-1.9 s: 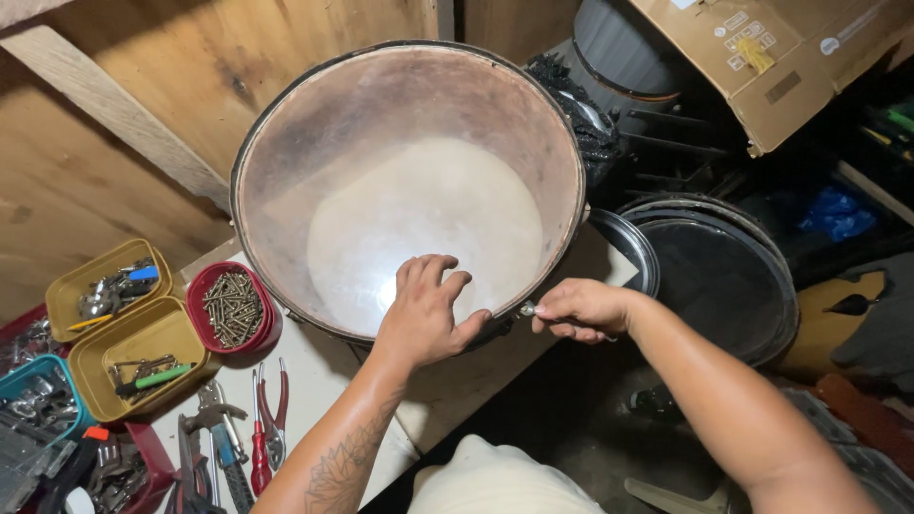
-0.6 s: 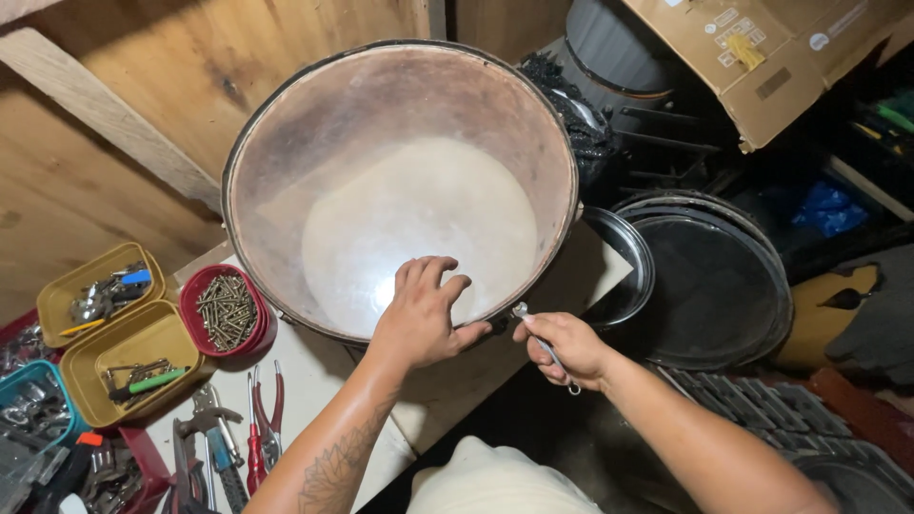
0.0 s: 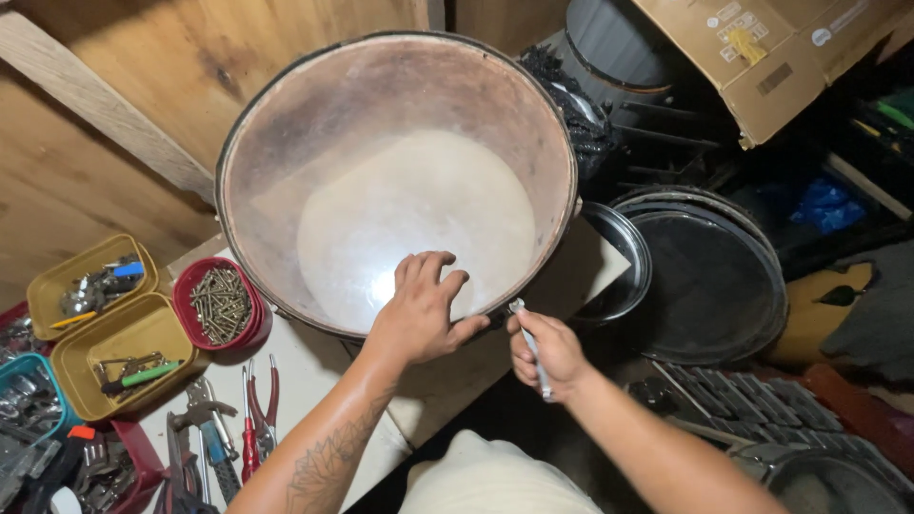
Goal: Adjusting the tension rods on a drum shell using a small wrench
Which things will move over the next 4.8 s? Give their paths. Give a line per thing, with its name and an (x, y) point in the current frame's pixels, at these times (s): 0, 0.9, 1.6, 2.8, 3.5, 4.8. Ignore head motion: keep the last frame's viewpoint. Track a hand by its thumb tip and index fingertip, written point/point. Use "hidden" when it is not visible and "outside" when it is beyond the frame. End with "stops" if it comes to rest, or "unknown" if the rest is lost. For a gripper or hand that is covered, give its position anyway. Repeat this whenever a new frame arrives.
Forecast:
small silver wrench: (533, 350) (531, 355) (552, 333) (546, 342) (499, 350) (540, 330)
right hand: (519, 312)/(506, 326) (522, 328)/(509, 345) (530, 312)/(524, 325) (526, 317)/(535, 350) (513, 318)/(488, 346) (537, 323)/(528, 334)

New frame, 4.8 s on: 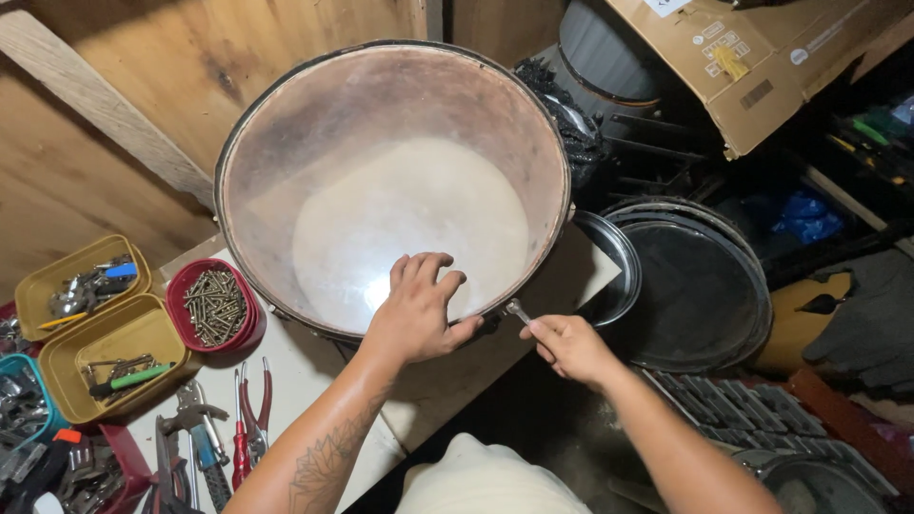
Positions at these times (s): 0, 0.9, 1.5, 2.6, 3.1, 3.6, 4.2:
small silver wrench: (537, 333) (547, 306) (531, 337) (492, 334) (505, 357) (529, 335) (536, 349)
right hand: (534, 325)/(525, 337) (538, 305)/(542, 316) (530, 330)/(519, 350) (489, 324)/(482, 325) (516, 329)/(494, 338) (522, 325)/(512, 344) (522, 321)/(508, 334)

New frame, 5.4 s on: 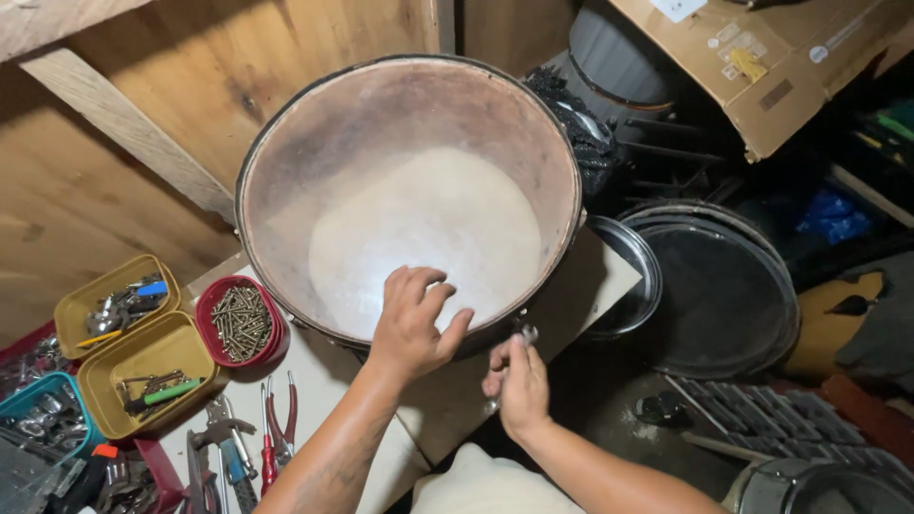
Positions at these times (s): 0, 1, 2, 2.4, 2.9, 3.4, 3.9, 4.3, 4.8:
small silver wrench: (510, 370) (615, 290) (577, 350) (580, 339) (571, 337) (567, 342) (559, 349) (511, 346) (546, 345)
left hand: (470, 309)/(452, 293) (527, 382)/(514, 351) (461, 303)/(444, 282) (465, 310)/(445, 285) (470, 310)/(447, 285) (480, 329)/(457, 321) (479, 334)/(461, 335) stops
right hand: (520, 338)/(500, 357) (599, 234)/(603, 257) (563, 325)/(546, 325) (558, 317)/(545, 324) (548, 311)/(538, 323) (554, 325)/(538, 339) (550, 328)/(549, 368) (523, 323)/(497, 348) (542, 322)/(542, 367)

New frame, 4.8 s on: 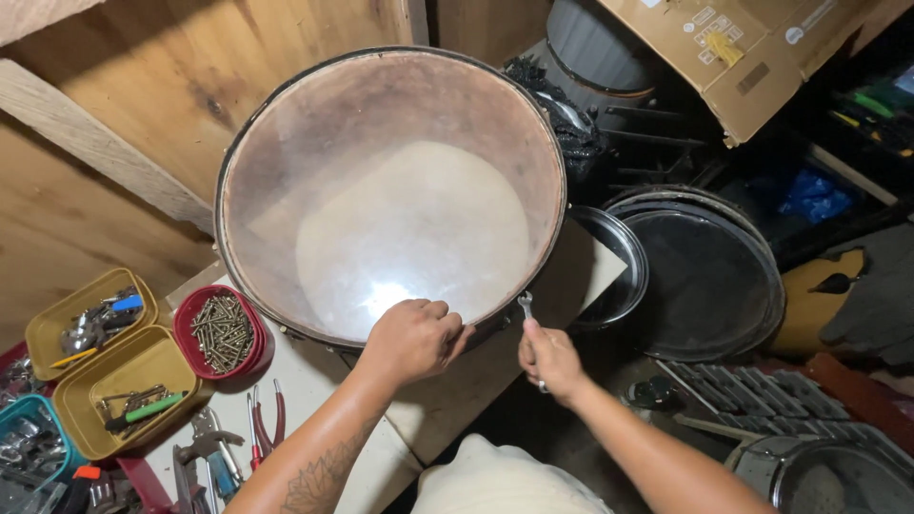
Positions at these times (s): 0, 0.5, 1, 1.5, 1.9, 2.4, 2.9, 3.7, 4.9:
small silver wrench: (534, 341) (550, 323) (554, 312) (548, 325) (541, 330) (505, 338) (519, 346) (543, 323) (507, 347)
right hand: (529, 318)/(531, 363) (541, 315)/(569, 352) (545, 311)/(575, 337) (542, 316)/(559, 355) (536, 321)/(544, 360) (514, 319)/(492, 345) (525, 317)/(503, 356) (534, 314)/(554, 353) (514, 315)/(494, 351)

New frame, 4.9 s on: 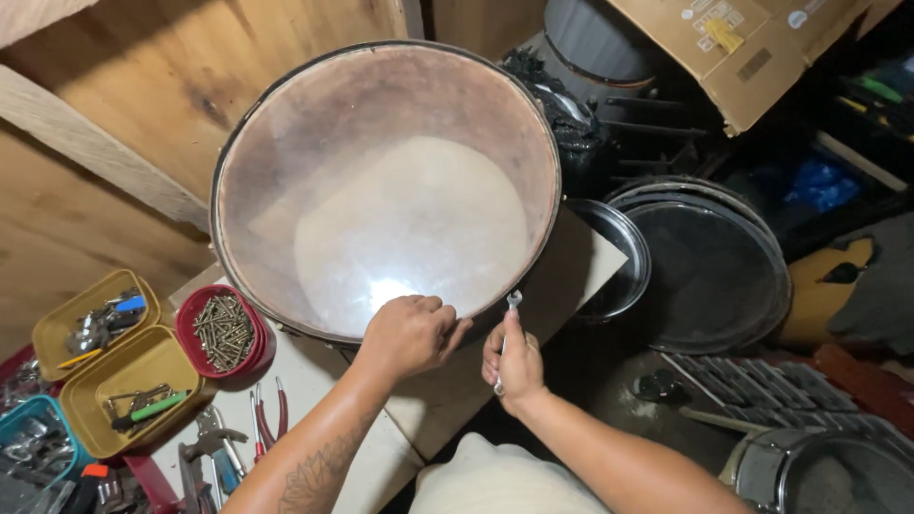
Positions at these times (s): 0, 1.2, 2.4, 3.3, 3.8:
small silver wrench: (506, 343) (513, 343) (546, 328) (499, 342) hidden
left hand: (463, 326)/(440, 330) (464, 329)/(441, 333) (468, 327)/(439, 334) (465, 328)/(436, 332) (456, 301)/(425, 316)
right hand: (512, 310)/(493, 347) (515, 310)/(501, 349) (529, 309)/(547, 349) (513, 307)/(486, 340) (688, 428)/(690, 460)

